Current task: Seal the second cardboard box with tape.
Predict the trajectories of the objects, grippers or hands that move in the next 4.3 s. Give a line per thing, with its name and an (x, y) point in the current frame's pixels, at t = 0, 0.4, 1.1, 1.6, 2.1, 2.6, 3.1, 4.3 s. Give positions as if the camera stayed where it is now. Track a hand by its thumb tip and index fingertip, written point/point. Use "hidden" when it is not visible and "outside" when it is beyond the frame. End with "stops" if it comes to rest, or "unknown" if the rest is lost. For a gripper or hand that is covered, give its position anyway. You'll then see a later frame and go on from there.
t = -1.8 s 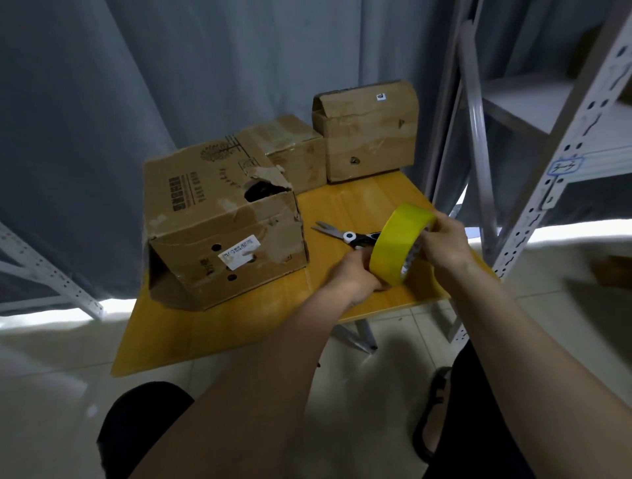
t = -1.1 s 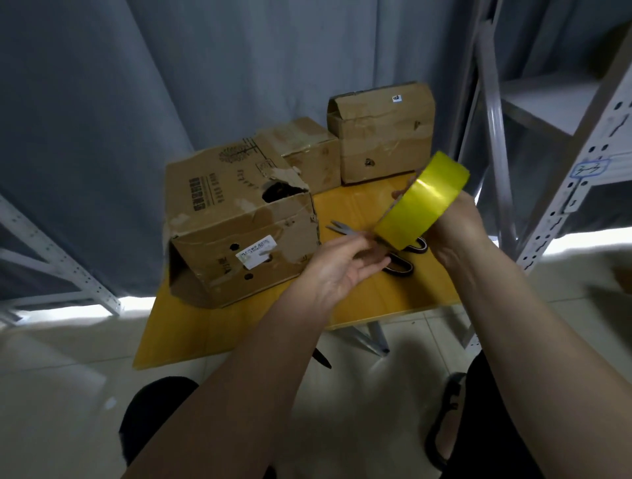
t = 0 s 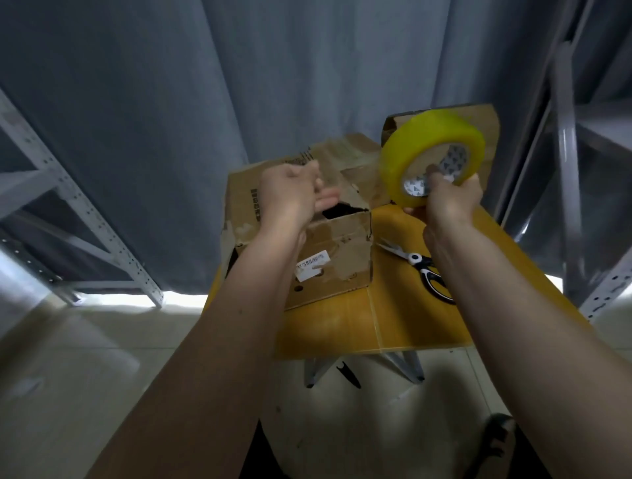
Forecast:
yellow tape roll: (433, 159) (407, 177) (401, 174) (392, 168) (390, 169) (386, 170) (387, 171) (393, 184)
left hand: (308, 165)/(316, 179) (299, 182)/(305, 205) (291, 198)/(291, 216) (297, 207)/(286, 216) (279, 212)/(259, 156) (336, 237)/(299, 193) (363, 241)/(328, 188) (370, 253)/(345, 185)
right hand: (433, 164)/(447, 165) (414, 181)/(430, 179) (414, 171)/(423, 156) (410, 160)/(416, 144) (408, 160)/(416, 147) (405, 164)/(412, 153) (404, 166)/(411, 153) (366, 203)/(366, 201)

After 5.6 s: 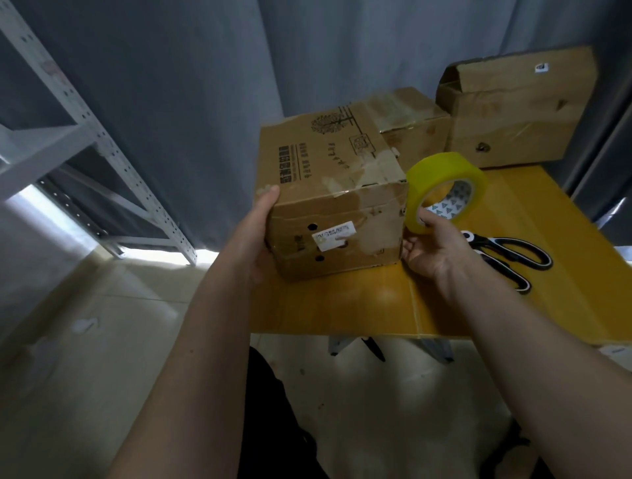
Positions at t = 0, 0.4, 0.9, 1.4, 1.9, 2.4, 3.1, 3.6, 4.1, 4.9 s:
yellow tape roll: (445, 193) (440, 162) (386, 70) (348, 100) (411, 83) (418, 80) (485, 85) (488, 144) (492, 150) (477, 146)
large cardboard box with tree print: (332, 193) (319, 183) (348, 178) (331, 189) (338, 181) (350, 174) (365, 170) (373, 171) (386, 166) (366, 174)
left hand: (278, 187)/(299, 197) (261, 192)/(283, 192) (304, 235)/(330, 249) (320, 171)/(305, 159) (325, 181)/(314, 176) (323, 175)/(314, 180) (325, 173)/(319, 174) (323, 171)/(317, 171) (451, 166)/(454, 129) (335, 155)/(319, 159)
right hand: (406, 209)/(399, 213) (401, 182)/(394, 193) (389, 89)/(393, 101) (361, 102)/(372, 119) (427, 69)/(425, 76) (436, 72)/(431, 83) (518, 66)/(526, 52) (509, 129)/(516, 120) (508, 139)/(521, 132) (435, 168)/(405, 204)

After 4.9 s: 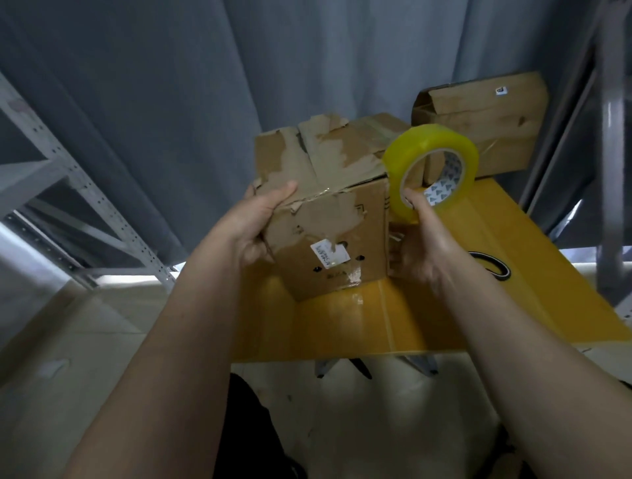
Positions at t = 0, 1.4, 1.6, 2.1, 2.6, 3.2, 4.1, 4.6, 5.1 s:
yellow tape roll: (431, 171) (282, 171) (304, 163) (324, 160) (356, 152) (352, 152) (401, 138) (420, 138) (449, 145)
large cardboard box with tree print: (324, 205) (321, 238) (318, 234) (320, 231) (322, 224) (325, 224) (326, 214) stops
left hand: (299, 185)/(287, 188) (286, 219)/(246, 185) (284, 219)/(252, 188) (280, 219)/(263, 187) (285, 215)/(294, 193) (333, 203)/(305, 189) (355, 201)/(320, 157) (367, 198)/(325, 149) (364, 203)/(322, 155)
right hand: (394, 193)/(372, 226) (303, 166)/(320, 188) (325, 157)/(343, 187) (330, 160)/(353, 168) (371, 148)/(382, 146) (361, 155)/(363, 164) (397, 149)/(402, 155) (425, 139)/(426, 148) (456, 144)/(452, 136)

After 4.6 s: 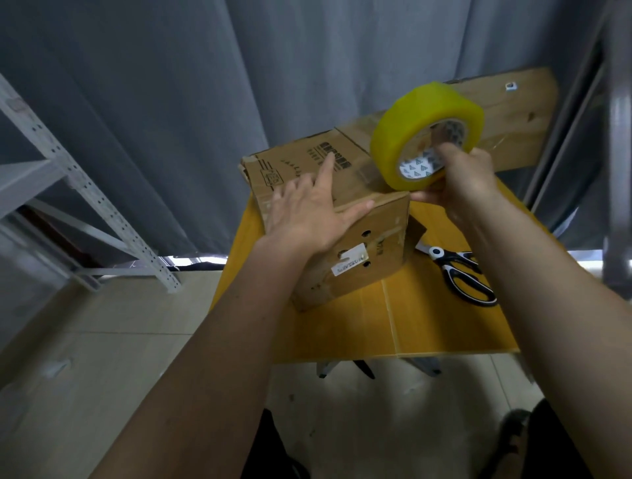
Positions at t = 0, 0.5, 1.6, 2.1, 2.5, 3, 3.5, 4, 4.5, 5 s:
yellow tape roll: (427, 136) (455, 144) (430, 183) (424, 181) (415, 179) (423, 161) (415, 143) (420, 144) (418, 133) (418, 130)
large cardboard box with tree print: (334, 215) (333, 213) (323, 220) (316, 223) (308, 235) (306, 235) stops
black and white scissors: (446, 260) (446, 260) (446, 260) (446, 260) (446, 260) (446, 260) (446, 260) (462, 252) (456, 231) (445, 210)
left hand: (372, 198)/(329, 148) (369, 203)/(326, 155) (410, 205)/(384, 159) (423, 185)/(387, 176) (419, 188)/(401, 189) (415, 145)/(406, 156) (420, 139)/(411, 154) (424, 135)/(414, 148) (417, 137)/(412, 143) (417, 139)/(412, 142)
right hand: (431, 138)/(433, 147) (464, 142)/(459, 134) (427, 196)/(434, 192) (426, 195)/(434, 193) (429, 189)/(440, 181) (442, 156)/(449, 142) (459, 213)/(456, 213) (475, 281)/(487, 272) (465, 255)/(457, 258) (450, 222)/(451, 238)

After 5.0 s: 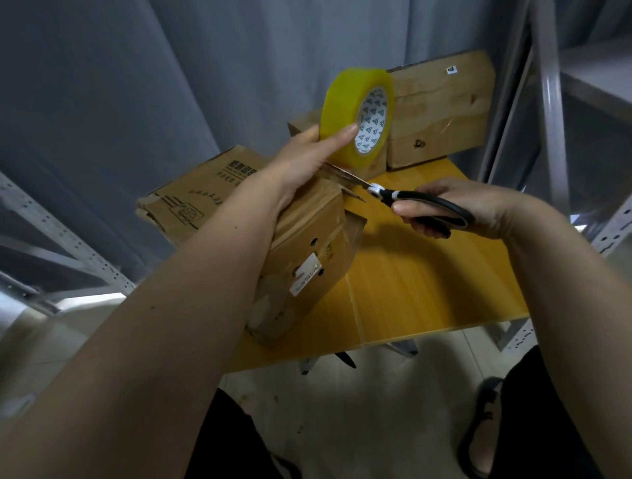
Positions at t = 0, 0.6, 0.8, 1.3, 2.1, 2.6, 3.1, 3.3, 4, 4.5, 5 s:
yellow tape roll: (357, 119) (344, 99) (345, 100) (341, 97) (389, 79) (450, 147) (413, 254) (405, 263) (400, 267) (359, 296) (359, 296)
large cardboard box with tree print: (255, 237) (255, 237) (255, 237) (255, 237) (255, 237) (255, 237) (255, 237) (255, 237) (255, 237) (269, 241) (244, 219)
black and white scissors: (388, 197) (387, 199) (399, 192) (382, 249) stops
left hand: (357, 128)/(355, 132) (346, 114)/(346, 117) (346, 116)/(346, 118) (344, 114)/(342, 117) (378, 150)/(372, 125) (385, 203)/(380, 178) (383, 298)/(388, 293) (372, 303)/(365, 291) (362, 284)/(363, 292) (227, 187)/(155, 158) (181, 210)/(152, 200)
right hand: (393, 208)/(401, 223) (389, 218)/(409, 231) (393, 202)/(411, 225) (375, 187)/(378, 189) (376, 126)/(366, 123) (403, 156)/(401, 155) (406, 248)/(409, 237) (402, 254)/(407, 254) (422, 256)/(409, 238) (331, 153)/(361, 177) (310, 157)/(289, 174)

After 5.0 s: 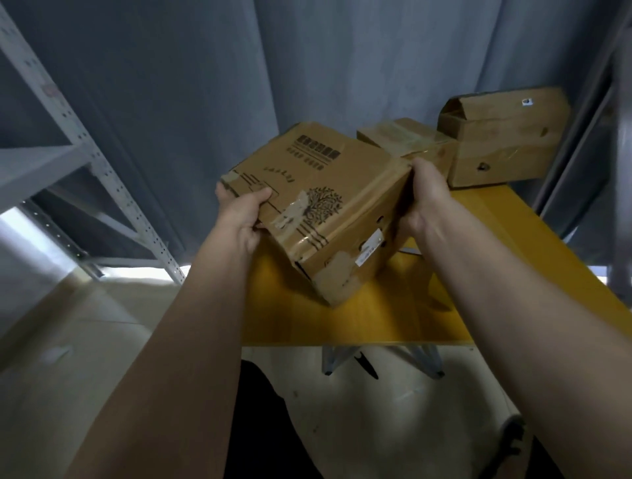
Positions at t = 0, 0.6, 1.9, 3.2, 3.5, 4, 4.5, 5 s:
yellow tape roll: (439, 289) (439, 289) (439, 289) (513, 253) (505, 241) (520, 151) (328, 18) (257, 117)
large cardboard box with tree print: (321, 209) (322, 214) (354, 216) (339, 219) stops
left hand: (272, 192)/(245, 180) (294, 268)/(291, 259) (292, 168)/(261, 108) (438, 300)/(437, 268) (433, 295)/(433, 251) (439, 214)/(435, 210) (287, 105)/(284, 103) (247, 170)/(250, 172)
right hand: (400, 161)/(378, 173) (392, 158)/(384, 149) (449, 129)/(435, 139) (467, 226)/(461, 222) (458, 223)/(456, 220) (472, 160)/(475, 140) (320, 49)/(331, 49) (278, 129)/(286, 122)

